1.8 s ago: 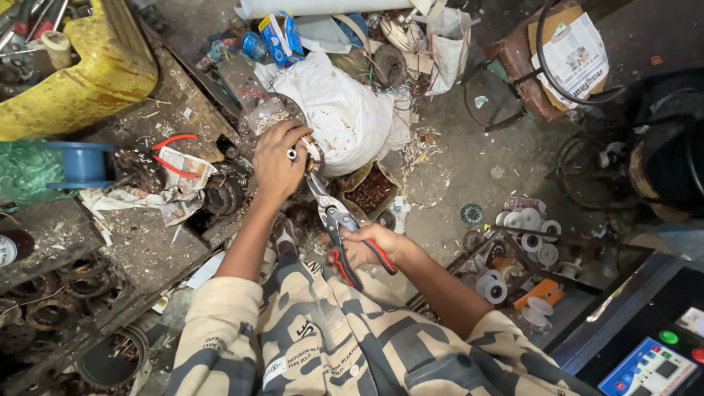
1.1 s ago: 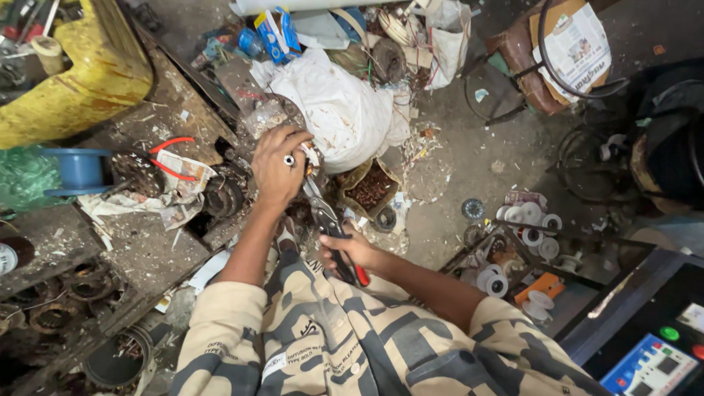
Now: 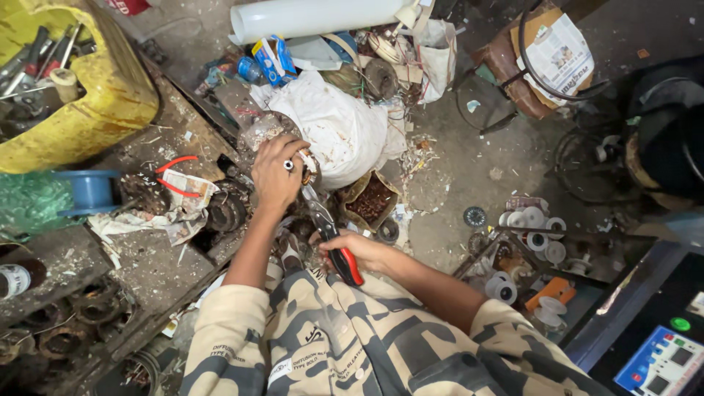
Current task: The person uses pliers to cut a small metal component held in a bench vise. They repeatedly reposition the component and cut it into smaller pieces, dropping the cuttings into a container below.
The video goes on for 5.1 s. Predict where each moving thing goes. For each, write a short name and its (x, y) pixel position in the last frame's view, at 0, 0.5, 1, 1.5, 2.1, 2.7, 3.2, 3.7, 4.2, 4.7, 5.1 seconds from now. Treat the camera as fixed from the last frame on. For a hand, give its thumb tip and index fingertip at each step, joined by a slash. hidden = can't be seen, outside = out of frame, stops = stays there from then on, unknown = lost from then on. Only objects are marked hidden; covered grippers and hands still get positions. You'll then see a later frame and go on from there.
red and black handled snips: (328, 229) (326, 226) (318, 206) (320, 217) (344, 226) (347, 265) (407, 248) (403, 243) (383, 248) (397, 241) (407, 237)
round metal motor stator with shaft: (299, 166) (295, 166) (291, 148) (295, 154) (316, 168) (321, 198) (317, 182) (327, 189) (333, 196) (348, 184) (370, 181)
left hand: (294, 154)/(303, 144) (288, 154)/(298, 144) (289, 137)/(297, 128) (291, 142)/(299, 134) (313, 157)/(322, 148) (341, 216)/(328, 172) (328, 194)/(307, 152) (326, 197)/(320, 179) (349, 211)/(333, 172) (346, 189)/(349, 185) (371, 198)/(371, 186)
right hand: (323, 248)/(313, 244) (337, 254)/(314, 248) (332, 224)/(304, 225) (312, 219)/(314, 231) (339, 228)/(337, 241) (358, 288)/(328, 280) (405, 262)/(391, 261) (396, 267)/(391, 256) (383, 270)/(373, 258) (393, 260)/(386, 255) (407, 258)/(399, 252)

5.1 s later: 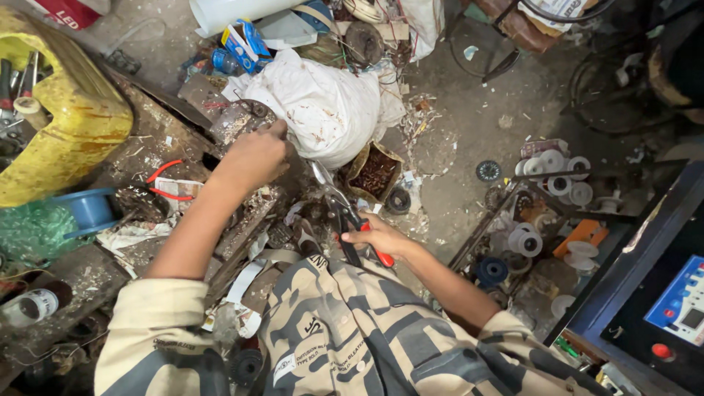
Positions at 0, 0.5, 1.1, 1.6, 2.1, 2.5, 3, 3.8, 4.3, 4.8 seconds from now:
red and black handled snips: (344, 211) (366, 198) (331, 201) (326, 207) (326, 210) (319, 202) (308, 185) (259, 199) (219, 212) (227, 249)
round metal motor stator with shaft: (275, 148) (304, 134) (268, 145) (252, 152) (270, 146) (262, 142) (245, 126) (184, 128) (142, 142) (145, 183)
left hand: (281, 170)/(279, 155) (310, 153)/(288, 140) (282, 167)/(245, 111) (277, 164)/(244, 129) (288, 153)/(277, 126) (280, 147)/(271, 123) (250, 146)/(251, 106) (196, 152)/(194, 107) (150, 158)/(149, 116) (152, 195)/(156, 163)
right hand: (345, 238)/(338, 230) (370, 223)/(361, 218) (336, 226)/(328, 221) (330, 233)/(322, 228) (333, 230)/(312, 222) (325, 209)/(307, 221) (312, 190)/(299, 209) (248, 218)/(260, 219) (204, 232)/(218, 234) (214, 269)/(215, 261)

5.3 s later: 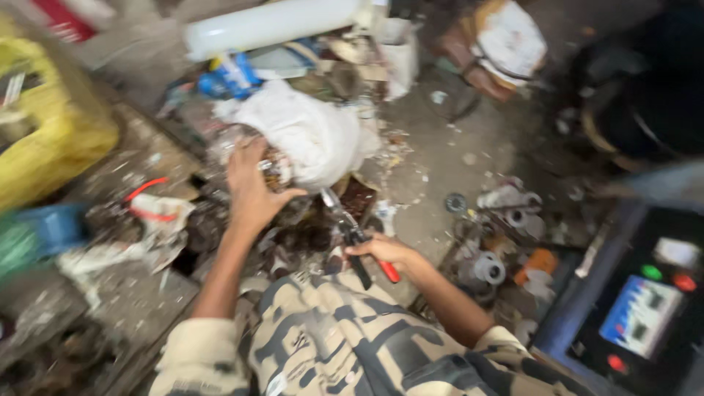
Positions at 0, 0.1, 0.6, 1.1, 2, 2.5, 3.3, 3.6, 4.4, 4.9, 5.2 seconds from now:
red and black handled snips: (352, 232) (356, 231) (358, 239) (349, 230) (328, 222) (316, 221) (315, 212) (311, 222) (310, 216) (304, 222) (336, 232)
left hand: (301, 193)/(259, 142) (305, 184)/(266, 138) (304, 199)/(267, 156) (288, 183)/(264, 154) (285, 175)/(270, 150) (286, 171)/(279, 152) (286, 140)/(289, 143) (279, 145)/(284, 150) (278, 149)/(280, 148) (295, 194)/(282, 149) (293, 199)/(281, 155)
right hand: (347, 253)/(339, 248) (352, 247)/(345, 241) (351, 256)/(346, 245) (347, 253)/(338, 233) (334, 227)/(314, 232) (319, 226)/(307, 241) (315, 220)/(314, 231) (303, 233)/(313, 240) (313, 223)/(305, 238) (307, 223)/(292, 237) (344, 248)/(327, 251)

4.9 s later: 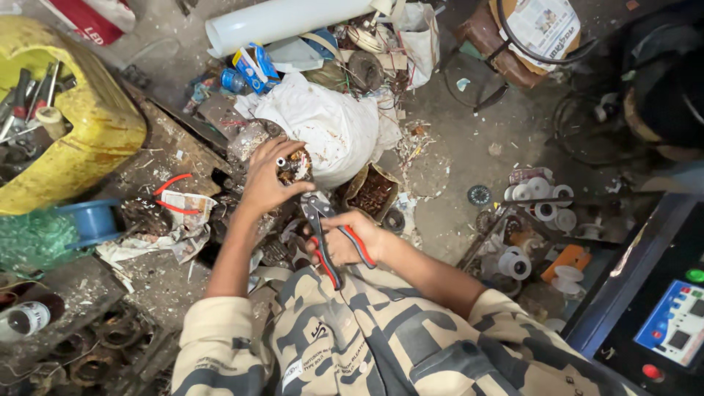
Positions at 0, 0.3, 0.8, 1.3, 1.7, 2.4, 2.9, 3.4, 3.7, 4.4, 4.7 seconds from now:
red and black handled snips: (322, 219) (356, 229) (383, 230) (384, 237) (347, 239) (336, 226) (332, 214) (329, 211) (324, 208) (321, 213) (321, 221)
round metal motor stator with shaft: (293, 166) (293, 172) (291, 173) (292, 170) (294, 180) (293, 173) (291, 158) (284, 151) (282, 155) (281, 159) (283, 161)
left hand: (314, 190)/(301, 144) (312, 195)/(300, 150) (299, 179)/(293, 171) (313, 173)/(295, 157) (299, 171)/(299, 163) (289, 171)/(305, 161) (290, 156)/(304, 147) (284, 146)/(297, 141) (283, 149)/(296, 146) (279, 153)/(291, 149) (303, 159)/(284, 131)
right hand: (326, 220)/(310, 233) (364, 245)/(347, 247) (385, 248)/(369, 245) (376, 253)/(372, 248) (355, 257)/(341, 257) (352, 231)/(327, 241) (328, 230)/(332, 233) (321, 225)/(329, 233) (317, 221)/(316, 226) (324, 222)/(316, 230) (309, 236)/(320, 227)

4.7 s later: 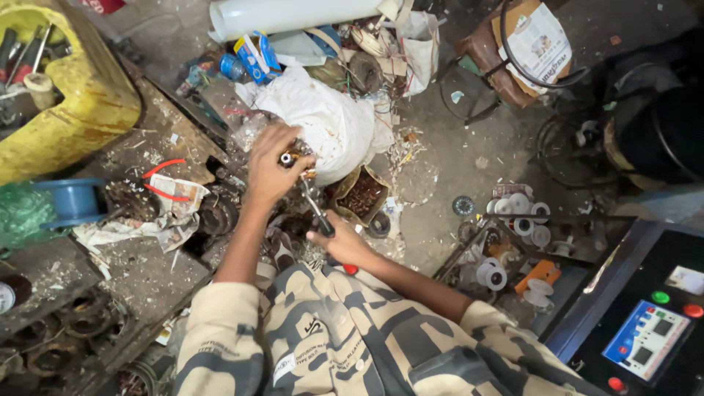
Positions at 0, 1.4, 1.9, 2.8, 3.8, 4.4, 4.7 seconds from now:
red and black handled snips: (323, 222) (336, 219) (329, 217) (329, 217) (372, 249) (379, 238) (354, 234)
round metal motor stator with shaft: (295, 160) (301, 164) (297, 154) (292, 157) (313, 184) stops
left hand: (315, 159)/(298, 129) (314, 164)/(310, 158) (312, 158)/(308, 153) (310, 167)/(303, 153) (324, 195)/(306, 154) (318, 190)/(312, 166) (318, 189)/(316, 164)
right hand: (311, 236)/(321, 227) (343, 222)/(326, 238) (327, 228)/(327, 230) (320, 219)/(318, 233) (370, 265)/(363, 261) (376, 259)/(366, 246) (361, 252)/(349, 253)

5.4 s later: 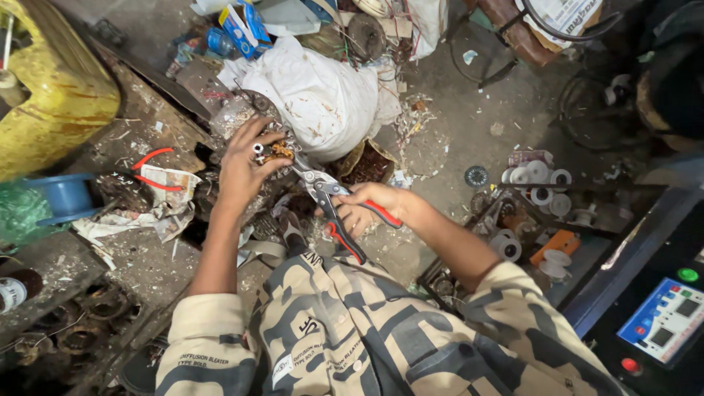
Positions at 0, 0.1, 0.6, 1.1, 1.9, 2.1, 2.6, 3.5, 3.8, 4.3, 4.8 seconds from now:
red and black handled snips: (329, 194) (326, 189) (309, 192) (293, 198) (312, 220) (314, 222) (331, 211) (169, 187) (124, 217) (252, 240) (356, 248)
round metal motor stator with shaft: (273, 152) (270, 150) (260, 137) (255, 143) (267, 172) (117, 206) stops
bundle of copper wire windings: (280, 148) (277, 147) (274, 129) (266, 134) (266, 165) (255, 164) (173, 185) outside hidden hidden hidden
left hand: (292, 167)/(282, 135) (288, 166)/(279, 133) (282, 142)/(275, 113) (275, 145)/(266, 125) (282, 180)/(269, 151) (276, 178)/(262, 144) (157, 179)/(159, 158) outside outside outside outside
right hand: (341, 199)/(321, 214) (336, 194)/(320, 210) (302, 204)/(304, 216) (282, 214)/(288, 220) (291, 229)/(299, 223) (295, 233)/(295, 220) (322, 233)/(320, 217) (191, 218)/(199, 207) (148, 245)/(148, 228) (249, 268)/(254, 247) (341, 270)/(344, 256)

